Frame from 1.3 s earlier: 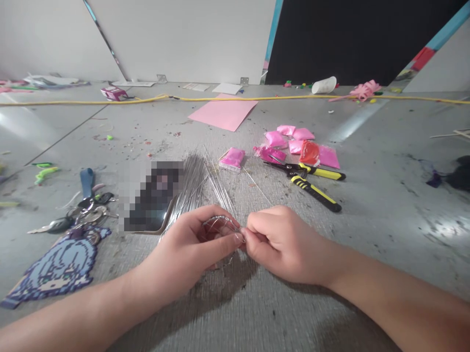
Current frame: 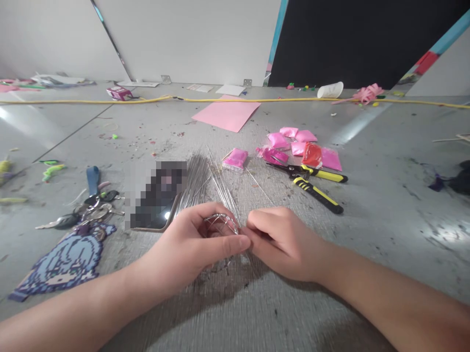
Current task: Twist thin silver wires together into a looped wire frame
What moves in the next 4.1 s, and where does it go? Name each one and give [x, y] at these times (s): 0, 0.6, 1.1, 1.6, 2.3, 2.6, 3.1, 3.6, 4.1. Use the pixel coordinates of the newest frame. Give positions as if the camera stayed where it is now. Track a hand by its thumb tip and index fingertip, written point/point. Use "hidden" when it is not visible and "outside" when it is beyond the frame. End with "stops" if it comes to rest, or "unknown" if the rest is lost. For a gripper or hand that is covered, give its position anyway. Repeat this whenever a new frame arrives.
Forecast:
twisted silver wire loop frame: [221, 236] [223, 236] [217, 230] [223, 241] [221, 253] [220, 253] [224, 247] stops
left hand: [250, 240]/[236, 235] [248, 241]/[238, 235] [246, 226]/[231, 226] [251, 254]/[235, 240] [251, 272]/[230, 248] [245, 267]/[229, 241] [251, 250]/[233, 239] [249, 245]/[233, 239] [253, 242]/[243, 239]
right hand: [243, 238]/[267, 245] [244, 244]/[266, 252] [245, 234]/[264, 245] [250, 259]/[260, 266] [243, 269]/[270, 278] [245, 266]/[260, 284] [250, 254]/[258, 273] [258, 259]/[258, 268] [258, 254]/[258, 267]

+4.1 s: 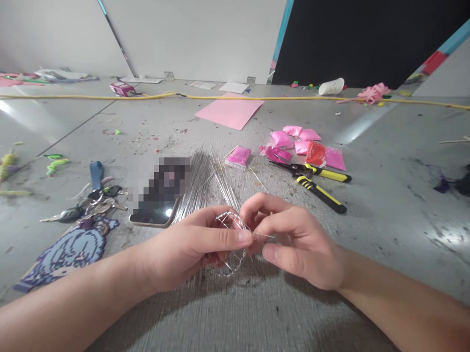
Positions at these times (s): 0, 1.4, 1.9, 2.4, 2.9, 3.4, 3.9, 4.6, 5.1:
twisted silver wire loop frame: [228, 243] [220, 250] [218, 264] [222, 254] [222, 249] [226, 253] [226, 236] [222, 223] [227, 231]
left hand: [257, 239]/[246, 235] [247, 220]/[235, 239] [245, 223]/[236, 250] [253, 239]/[233, 238] [251, 227]/[232, 233] [257, 241]/[239, 240] [253, 233]/[233, 234] [244, 217]/[225, 223] [249, 226]/[228, 231]
right hand: [261, 251]/[262, 263] [254, 239]/[258, 232] [265, 244]/[278, 247] [255, 242]/[263, 247] [263, 226]/[268, 231] [249, 231]/[257, 238] [245, 228]/[252, 235] [243, 224]/[243, 232] [250, 230]/[249, 246]

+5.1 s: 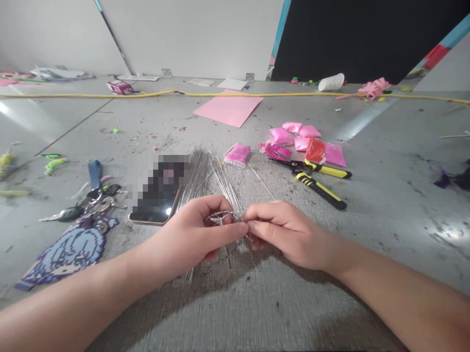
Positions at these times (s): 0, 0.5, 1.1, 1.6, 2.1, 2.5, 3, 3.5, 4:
twisted silver wire loop frame: [226, 228] [228, 234] [229, 231] [227, 232] [228, 228] [228, 234] [231, 237] [228, 222] [229, 224]
left hand: [248, 223]/[228, 228] [250, 229]/[233, 236] [249, 224]/[233, 235] [246, 219]/[231, 235] [251, 225]/[232, 227] [255, 235]/[232, 230] [249, 226]/[234, 236] [242, 212]/[231, 224] [239, 205]/[234, 223]
right hand: [249, 227]/[248, 243] [254, 238]/[253, 255] [253, 241]/[256, 261] [251, 244]/[269, 256] [253, 227]/[253, 242] [252, 236]/[271, 247] [242, 252]/[263, 258] [240, 222]/[255, 235] [239, 218]/[248, 233]

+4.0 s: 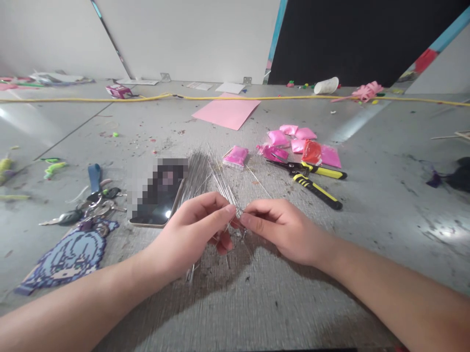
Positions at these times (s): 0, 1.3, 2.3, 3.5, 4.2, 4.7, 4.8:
twisted silver wire loop frame: [228, 225] [229, 238] [226, 237] [221, 243] [226, 241] [231, 251] [231, 251]
left hand: [238, 206]/[233, 224] [242, 217]/[228, 233] [244, 213]/[238, 224] [241, 219]/[239, 228] [245, 218]/[248, 225] [248, 223]/[244, 231] [247, 223]/[243, 231]
right hand: [238, 219]/[246, 234] [251, 230]/[249, 240] [251, 219]/[245, 220] [249, 228]/[247, 234] [246, 225]/[246, 237] [243, 238]/[256, 244] [243, 235]/[255, 245]

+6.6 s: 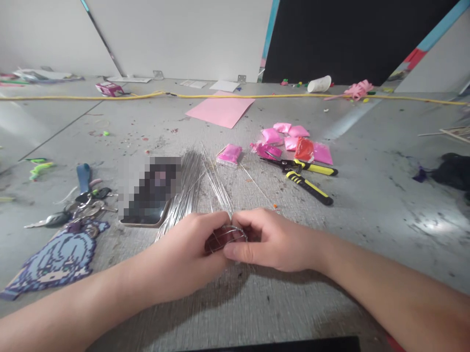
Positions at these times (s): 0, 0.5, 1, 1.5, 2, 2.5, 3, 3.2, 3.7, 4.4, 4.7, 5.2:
twisted silver wire loop frame: [226, 241] [227, 240] [224, 238] [223, 234] [223, 230] [221, 226] [215, 225] [218, 227] [218, 226] [215, 226] [216, 228] [216, 231]
left hand: [224, 251]/[226, 250] [228, 248]/[228, 250] [235, 242]/[225, 249] [239, 237]/[223, 245] [237, 219]/[230, 227] [236, 217]/[229, 225] [235, 219]/[229, 228] [234, 224]/[231, 231] [232, 221]/[230, 229] [232, 216]/[229, 222] [235, 217]/[228, 224] [234, 222]/[229, 231]
right hand: [225, 259]/[233, 249] [226, 257]/[237, 248] [224, 240]/[243, 244] [228, 222]/[240, 240] [239, 221]/[244, 233] [239, 223]/[244, 232] [240, 225]/[240, 225] [237, 232]/[244, 235] [238, 229]/[251, 231] [240, 217]/[248, 219] [243, 215]/[248, 220] [244, 223]/[259, 230]

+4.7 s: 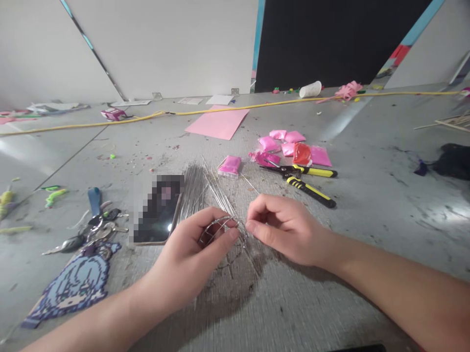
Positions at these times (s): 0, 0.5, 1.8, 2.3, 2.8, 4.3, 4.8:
twisted silver wire loop frame: [222, 242] [223, 244] [230, 247] [231, 249] [235, 261] [227, 251] [224, 240]
left hand: [240, 229]/[234, 236] [240, 233]/[236, 243] [240, 243]/[237, 257] [244, 249]/[236, 260] [247, 250]/[235, 254] [244, 233]/[234, 241] [238, 226]/[228, 235]
right hand: [247, 227]/[253, 231] [250, 234]/[264, 240] [245, 246]/[240, 237] [249, 252]/[248, 246] [261, 253]/[250, 242] [245, 245]/[249, 245] [243, 230]/[263, 242]

